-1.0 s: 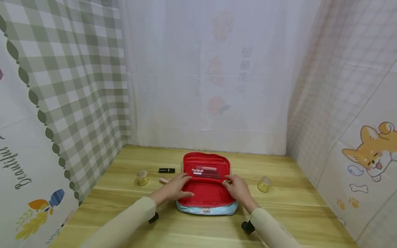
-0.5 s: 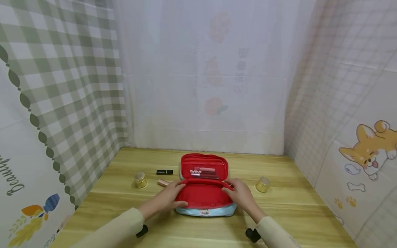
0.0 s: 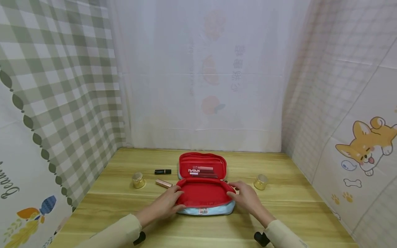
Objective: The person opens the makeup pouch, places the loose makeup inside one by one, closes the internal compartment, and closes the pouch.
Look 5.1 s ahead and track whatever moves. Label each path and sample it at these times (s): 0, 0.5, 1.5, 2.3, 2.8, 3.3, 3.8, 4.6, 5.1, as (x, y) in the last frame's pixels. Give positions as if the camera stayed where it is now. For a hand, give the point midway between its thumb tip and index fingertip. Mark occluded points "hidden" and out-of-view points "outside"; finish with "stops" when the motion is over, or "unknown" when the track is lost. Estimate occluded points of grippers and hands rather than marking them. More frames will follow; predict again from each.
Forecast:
small gold cosmetic jar: (261, 182) (261, 182) (259, 182) (248, 179) (235, 177) (220, 178) (211, 180) (206, 185) (206, 186)
right hand: (232, 190) (255, 175) (266, 185) (255, 182) (242, 179) (225, 182) (216, 186) (212, 191) (211, 191)

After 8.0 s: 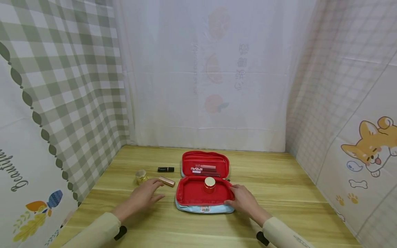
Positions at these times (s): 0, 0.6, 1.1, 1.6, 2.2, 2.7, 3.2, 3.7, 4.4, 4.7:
small gold cosmetic jar: (141, 176) (141, 176) (141, 176) (142, 177) (143, 177) (143, 177) (146, 175) (159, 171) (184, 173) (192, 177)
left hand: (167, 192) (151, 178) (145, 172) (145, 173) (144, 179) (145, 179) (150, 173) (163, 170) (189, 174) (197, 179)

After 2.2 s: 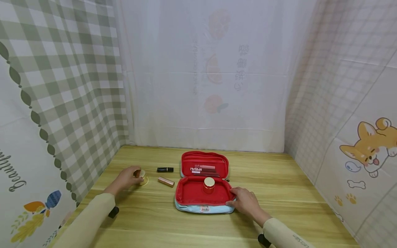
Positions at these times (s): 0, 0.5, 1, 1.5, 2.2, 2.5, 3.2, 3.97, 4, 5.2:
small gold cosmetic jar: (142, 177) (142, 177) (146, 175) (159, 171) (184, 174) (191, 178) (198, 185) stops
left hand: (143, 180) (144, 179) (149, 173) (163, 170) (189, 174) (196, 179) (203, 186) (195, 172) (194, 172) (167, 175)

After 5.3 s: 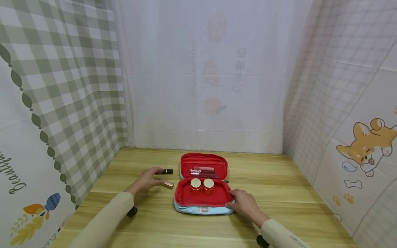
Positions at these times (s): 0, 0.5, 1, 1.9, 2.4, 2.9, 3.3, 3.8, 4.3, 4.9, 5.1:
rose gold lipstick: (166, 183) (166, 183) (166, 183) (166, 184) (165, 182) (168, 179) (178, 182) (189, 189) (193, 195) (192, 199) (192, 199)
left hand: (167, 177) (168, 181) (167, 184) (166, 187) (166, 184) (169, 182) (179, 185) (189, 191) (194, 198) stops

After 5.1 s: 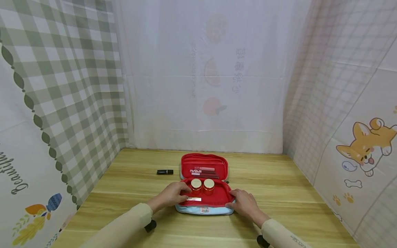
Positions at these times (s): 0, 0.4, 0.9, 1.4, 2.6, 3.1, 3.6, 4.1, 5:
black lipstick: (165, 172) (165, 172) (165, 172) (166, 172) (166, 172) (166, 171) (166, 172) (168, 172) (178, 178)
left hand: (193, 197) (189, 191) (180, 181) (169, 173) (166, 174) (165, 176) (165, 176) (167, 175) (176, 181)

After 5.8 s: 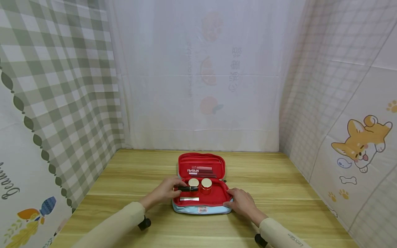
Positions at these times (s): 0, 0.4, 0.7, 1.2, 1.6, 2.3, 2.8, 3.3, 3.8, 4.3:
left hand: (187, 192) (190, 194) (191, 195) (191, 196) (190, 194) (186, 186) (179, 173) (179, 166) (182, 170) (183, 170)

